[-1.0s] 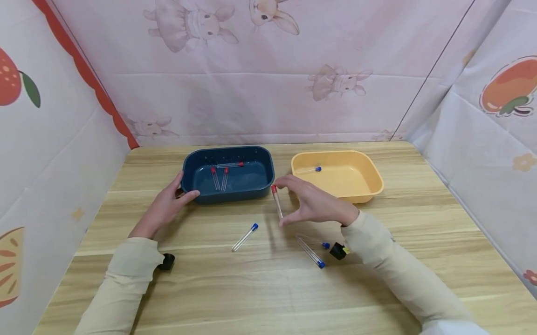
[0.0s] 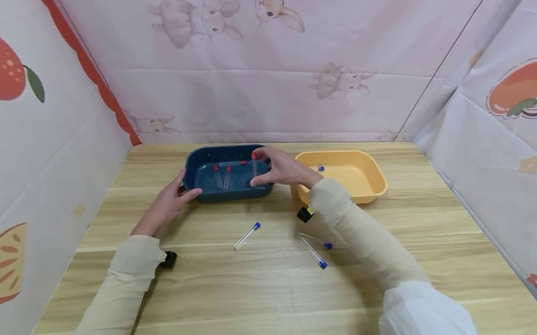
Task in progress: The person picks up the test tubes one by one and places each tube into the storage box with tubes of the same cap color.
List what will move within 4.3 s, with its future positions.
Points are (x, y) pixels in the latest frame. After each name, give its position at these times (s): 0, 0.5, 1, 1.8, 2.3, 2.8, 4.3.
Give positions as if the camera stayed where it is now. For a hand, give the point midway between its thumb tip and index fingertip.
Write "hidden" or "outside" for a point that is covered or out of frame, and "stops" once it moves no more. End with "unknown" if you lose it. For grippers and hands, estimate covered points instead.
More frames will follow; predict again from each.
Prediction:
red-capped test tube: (255, 167) (244, 163) (239, 169) (237, 173) stops
right hand: (249, 167) (238, 164) (232, 170) (231, 175) (231, 174) (231, 170) (278, 156)

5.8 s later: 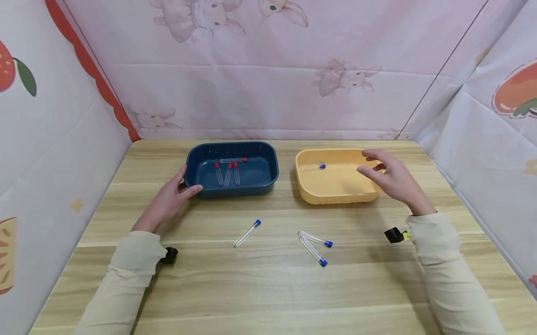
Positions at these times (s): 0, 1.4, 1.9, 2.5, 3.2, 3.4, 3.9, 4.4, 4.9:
right hand: (355, 161) (377, 179) stops

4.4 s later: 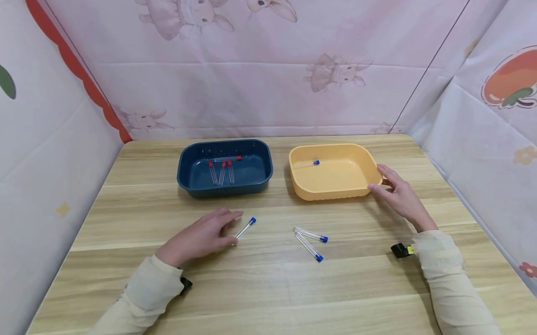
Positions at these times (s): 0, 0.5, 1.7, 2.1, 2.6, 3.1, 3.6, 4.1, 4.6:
blue-capped test tube: (243, 231) (243, 230) (245, 228) (246, 229) (244, 229) (247, 226) (263, 214) (279, 199) (294, 181)
left hand: (237, 227) (243, 229) (248, 227) (246, 229) (245, 229) (249, 226) (263, 213) (279, 198) (295, 182)

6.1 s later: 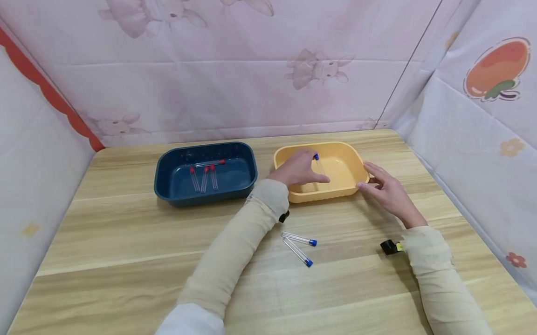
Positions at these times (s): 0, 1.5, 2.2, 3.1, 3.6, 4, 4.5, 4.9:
left hand: (319, 170) (319, 161) (317, 172) (290, 209) (291, 221) (294, 229) (295, 235) (294, 233)

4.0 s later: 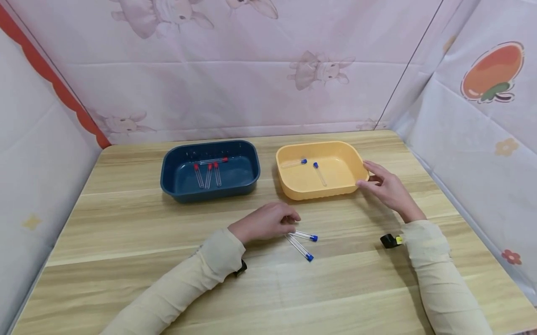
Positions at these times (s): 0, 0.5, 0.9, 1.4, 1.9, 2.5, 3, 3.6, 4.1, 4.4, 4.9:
blue-capped test tube: (302, 234) (303, 233) (301, 227) (299, 223) (298, 222) (298, 222) (305, 223) (316, 224) (317, 223) (321, 226) (328, 231)
left hand: (295, 224) (296, 231) (295, 229) (295, 225) (300, 219) (296, 219) (304, 222) (317, 222) (320, 219) (319, 225) (325, 228)

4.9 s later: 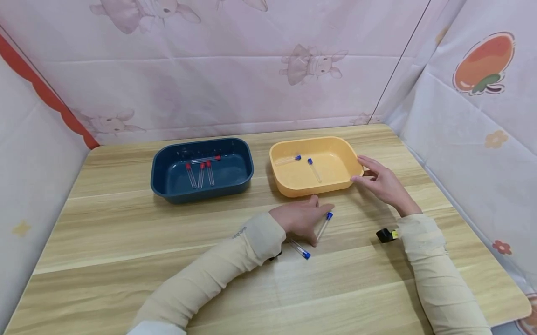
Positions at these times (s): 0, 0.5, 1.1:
blue-capped test tube: (324, 227) (321, 228) (325, 215)

